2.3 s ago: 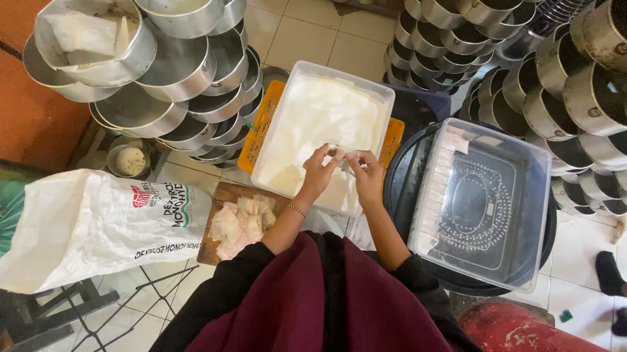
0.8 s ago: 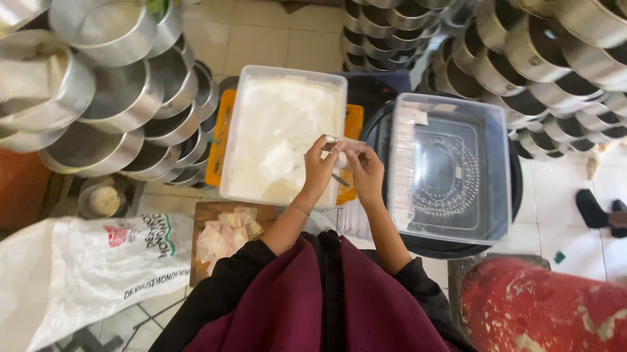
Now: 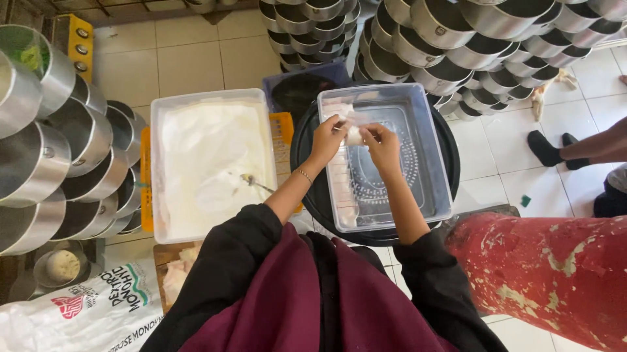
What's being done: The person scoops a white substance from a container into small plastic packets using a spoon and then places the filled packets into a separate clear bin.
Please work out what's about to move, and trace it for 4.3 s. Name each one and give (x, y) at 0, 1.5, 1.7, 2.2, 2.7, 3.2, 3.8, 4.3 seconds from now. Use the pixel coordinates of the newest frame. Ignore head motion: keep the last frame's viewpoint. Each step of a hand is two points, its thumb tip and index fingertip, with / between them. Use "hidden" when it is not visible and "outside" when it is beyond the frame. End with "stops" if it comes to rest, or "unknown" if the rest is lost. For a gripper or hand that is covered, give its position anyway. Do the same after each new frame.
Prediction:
small plastic packet: (353, 134) (351, 116) (351, 113) hidden hidden hidden (336, 119) (336, 119)
left hand: (349, 125)/(345, 126) (350, 136)/(348, 116) (353, 138)/(351, 115) (306, 116)/(311, 112) (101, 236)/(131, 220) (99, 342)/(116, 320) (169, 290)/(166, 289) (174, 285)/(167, 289)
right hand: (363, 130)/(361, 129) (354, 115)/(348, 103) (357, 117)/(349, 103) (325, 82)/(320, 79) (131, 170)/(117, 174) (99, 293)/(91, 300) (183, 264)/(182, 266) (177, 275)/(185, 269)

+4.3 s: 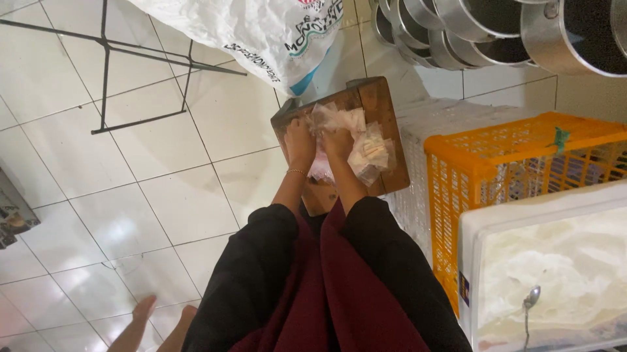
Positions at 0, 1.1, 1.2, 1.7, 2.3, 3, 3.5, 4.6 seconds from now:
small plastic packet: hidden (397, 221) (434, 254) outside outside outside outside outside
left hand: (312, 133)/(306, 124) (400, 215)/(403, 208) (441, 257)/(452, 245) outside outside outside outside outside
right hand: (322, 128)/(329, 135) (396, 240)/(399, 237) (423, 262)/(425, 256) outside outside outside outside outside

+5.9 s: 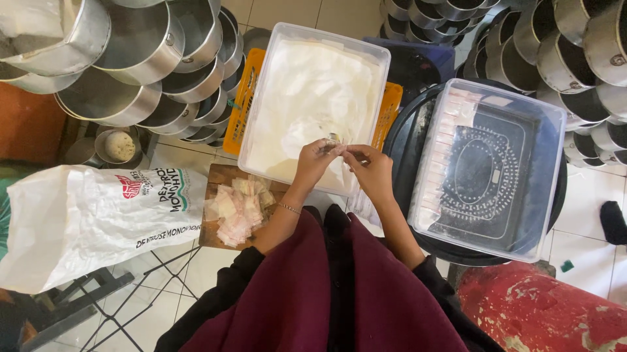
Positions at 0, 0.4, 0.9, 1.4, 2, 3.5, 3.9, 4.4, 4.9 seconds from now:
left hand: (340, 148)/(342, 146) (340, 149)/(341, 147) (338, 149)/(339, 149) (338, 149)/(338, 146) (333, 151)/(331, 147) (343, 163)/(336, 137) (347, 162)/(340, 138) (341, 158)/(340, 140) (336, 157)/(329, 141)

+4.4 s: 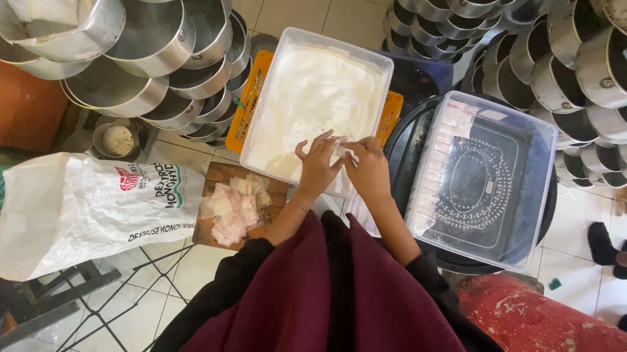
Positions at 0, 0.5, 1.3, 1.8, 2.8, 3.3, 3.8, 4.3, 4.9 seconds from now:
metal spoon: hidden hidden hidden (352, 159) (326, 136) (341, 130) (347, 128) (331, 141) (343, 129)
small plastic packet: (339, 148) (335, 148) (334, 150) (327, 145) (289, 140) (290, 139) (299, 137) (292, 138) (299, 139)
left hand: (344, 159)/(344, 141) (339, 158)/(332, 141) (339, 160)/(332, 147) (330, 155)/(324, 142) (299, 145)/(292, 134) (299, 144)/(293, 131) (308, 141)/(301, 130) (303, 140)/(294, 131) (308, 145)/(301, 132)
right hand: (348, 154)/(345, 145) (345, 148)/(351, 147) (343, 153)/(349, 150) (362, 167)/(380, 159) (350, 128)/(338, 131) (375, 123)/(360, 127) (388, 120)/(373, 124) (358, 129)/(346, 135) (387, 121)/(371, 125)

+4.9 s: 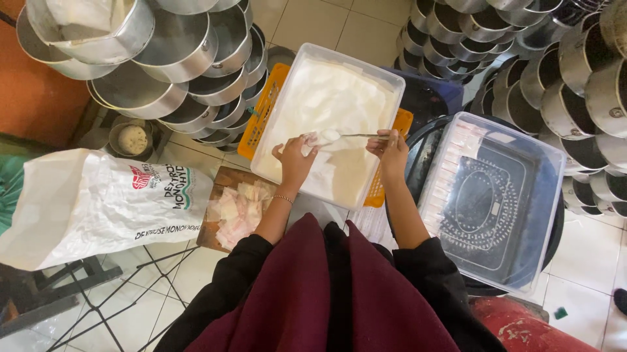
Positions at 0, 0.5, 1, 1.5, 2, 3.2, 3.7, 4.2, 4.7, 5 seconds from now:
metal spoon: (353, 136) (355, 130) (329, 130) (363, 131) (351, 141) (360, 134) (355, 126) (340, 126) (363, 127) (360, 167)
small plastic packet: (310, 144) (319, 143) (322, 141) (306, 137) (296, 141) (313, 142) (325, 143) (328, 144) (319, 139) (321, 139)
left hand: (318, 150)/(312, 137) (326, 148)/(319, 138) (330, 146)/(324, 138) (313, 141)/(307, 130) (306, 142)/(300, 135) (322, 147)/(314, 136) (333, 150)/(329, 136) (335, 151)/(330, 138) (327, 145)/(321, 132) (331, 144)/(323, 131)
right hand: (396, 130)/(380, 133) (390, 111)/(378, 122) (325, 103)/(333, 105) (402, 109)/(389, 122) (373, 140)/(364, 144) (406, 119)/(392, 129) (384, 92)/(374, 108) (341, 87)/(349, 99) (391, 115)/(385, 126) (382, 172)/(374, 171)

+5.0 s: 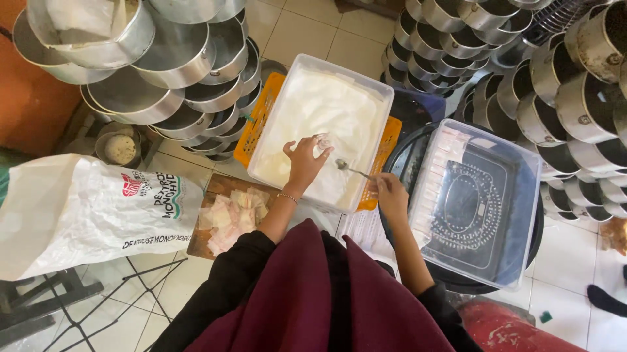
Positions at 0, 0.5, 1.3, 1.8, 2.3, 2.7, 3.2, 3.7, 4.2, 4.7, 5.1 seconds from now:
small plastic packet: (322, 145) (333, 151) (334, 150) (340, 156) (344, 158) (344, 160) (350, 163) (352, 165) (371, 166) (438, 181) (456, 174)
left hand: (332, 150)/(324, 137) (339, 158)/(332, 146) (335, 151)/(330, 145) (335, 150)/(334, 147) (340, 152)/(337, 151) (342, 155)/(344, 154) (342, 154)/(345, 154) (348, 158)/(351, 157) (371, 160)/(372, 158) (432, 178)/(432, 175) (452, 166)/(448, 163)
right hand: (380, 177)/(373, 177) (350, 162)/(356, 155) (351, 149)/(352, 144) (349, 149)/(351, 148) (352, 154)/(354, 153) (350, 157)/(352, 155) (359, 157)/(356, 155) (359, 159)/(359, 158) (374, 168)/(376, 166) (452, 183)/(450, 183) (472, 173)/(471, 173)

